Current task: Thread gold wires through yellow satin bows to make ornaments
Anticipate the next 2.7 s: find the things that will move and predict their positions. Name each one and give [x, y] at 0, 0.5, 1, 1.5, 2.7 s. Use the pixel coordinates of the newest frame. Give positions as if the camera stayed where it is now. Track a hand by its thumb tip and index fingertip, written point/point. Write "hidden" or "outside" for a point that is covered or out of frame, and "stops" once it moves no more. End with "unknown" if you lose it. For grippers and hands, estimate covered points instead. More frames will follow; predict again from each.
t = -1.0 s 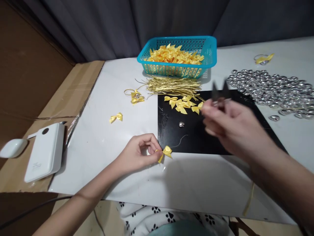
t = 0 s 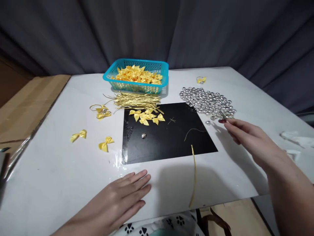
pink thread snips: [226, 119] [245, 134] [231, 143] [240, 141] [242, 150]
thin yellow thread: [193, 129] [193, 129] [193, 129] [198, 130] [195, 143]
left hand: [139, 204]/[155, 189] [173, 149]/[181, 150] [192, 131]/[188, 134] [196, 136]/[193, 130] [158, 218]/[158, 192]
right hand: [224, 122]/[222, 127] [247, 136]/[243, 128] [238, 146]/[230, 136] [241, 136]/[235, 131] [173, 193]/[169, 170]

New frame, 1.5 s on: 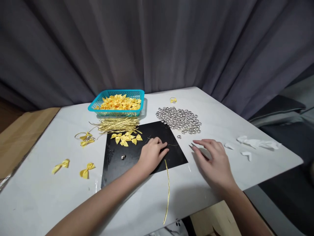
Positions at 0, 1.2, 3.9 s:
pink thread snips: [199, 151] [199, 159] [199, 159]
thin yellow thread: [171, 145] [162, 158] [179, 165]
left hand: [167, 151]/[166, 145] outside/[131, 211] unknown
right hand: [196, 147]/[194, 143] [146, 209]/[142, 187] [203, 215]/[188, 207]

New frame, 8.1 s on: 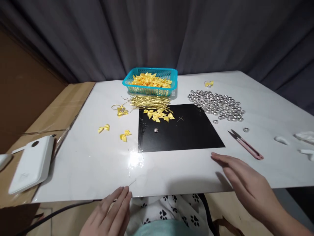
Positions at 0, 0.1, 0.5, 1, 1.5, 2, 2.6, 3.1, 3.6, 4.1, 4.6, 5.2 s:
thin yellow thread: hidden hidden hidden [212, 180] [215, 165] stops
sewing needle: [132, 182] [132, 182] [133, 184] [133, 184] [133, 184] [133, 184] hidden hidden hidden [123, 200] [127, 179] [153, 159]
left hand: [123, 208]/[130, 195] [124, 203]/[130, 193] [231, 197]/[226, 163] [229, 196]/[220, 165] [213, 190]/[220, 182] [126, 193]/[132, 184] [121, 195]/[125, 190] [113, 200]/[119, 194] [108, 204]/[118, 199] [112, 200]/[118, 197] [119, 182]/[124, 183] [148, 159]/[150, 159]
right hand: [222, 167]/[213, 157] [225, 170]/[212, 159] [246, 140]/[211, 140] [297, 151]/[276, 147] [243, 146]/[234, 143] [155, 186]/[145, 176] [172, 190]/[164, 173] [173, 186]/[164, 171] [181, 189]/[172, 183] [161, 195]/[155, 184] [153, 196]/[150, 183] [238, 136]/[229, 132]

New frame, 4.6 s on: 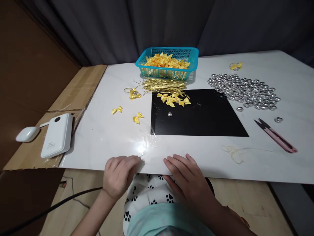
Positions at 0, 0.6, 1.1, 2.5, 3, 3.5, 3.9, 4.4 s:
thin yellow thread: [235, 153] [235, 156] [230, 155] [192, 110] [183, 129] [163, 125] [166, 123] [185, 132]
sewing needle: [143, 156] [168, 140] [180, 133] hidden hidden hidden hidden hidden
left hand: [135, 158]/[139, 159] [163, 140]/[166, 141] [173, 132]/[174, 134] [120, 118]/[118, 125] [202, 116]/[198, 117] [173, 104]/[168, 107] [175, 101]/[170, 104] [203, 105]/[201, 109]
right hand: [168, 174]/[164, 162] [279, 121]/[265, 116] [252, 151]/[243, 147] outside [191, 125]/[191, 133] [271, 114]/[261, 119] [258, 142]/[246, 138] [203, 119]/[194, 115]

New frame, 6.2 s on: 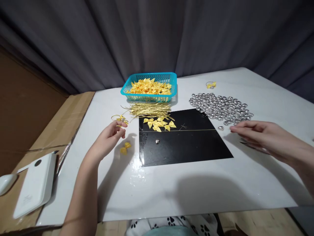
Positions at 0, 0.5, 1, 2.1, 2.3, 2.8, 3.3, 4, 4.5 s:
thin yellow thread: [179, 130] [193, 126] [193, 129] [192, 155] [190, 156] [189, 154] [192, 154] [176, 137] [174, 138]
left hand: [127, 129]/[127, 127] [126, 134]/[129, 135] [114, 143]/[110, 152] [139, 121]/[136, 132] [166, 119]/[161, 134] [183, 133]/[179, 148] [180, 144]/[179, 150] [158, 125]/[150, 132] [143, 119]/[136, 126]
right hand: [228, 126]/[231, 134] [265, 120]/[269, 124] unknown

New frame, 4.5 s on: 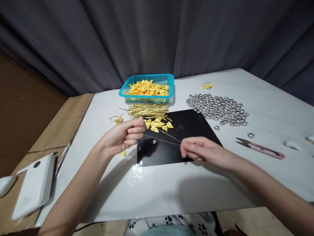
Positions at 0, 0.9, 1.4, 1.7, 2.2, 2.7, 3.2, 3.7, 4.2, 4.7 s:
thin yellow thread: [169, 138] [187, 141] [190, 144] [190, 145] [180, 150] [154, 145] [149, 143] [158, 141] [165, 142] [171, 145]
left hand: [140, 120]/[133, 127] [150, 135]/[141, 145] [153, 142]/[148, 149] [153, 143]/[150, 149] [157, 143]/[152, 151] [152, 140]/[146, 150] [151, 140]/[142, 149] [146, 136]/[139, 147] [147, 133]/[148, 140] [170, 146]/[171, 141]
right hand: [181, 144]/[183, 157] [224, 142]/[226, 146] [230, 142]/[230, 149] [229, 143]/[234, 148] [175, 131]/[174, 123] [156, 142]/[159, 145] [151, 137]/[152, 151] [163, 141]/[166, 145] [167, 140]/[169, 146] [170, 142]/[173, 148]

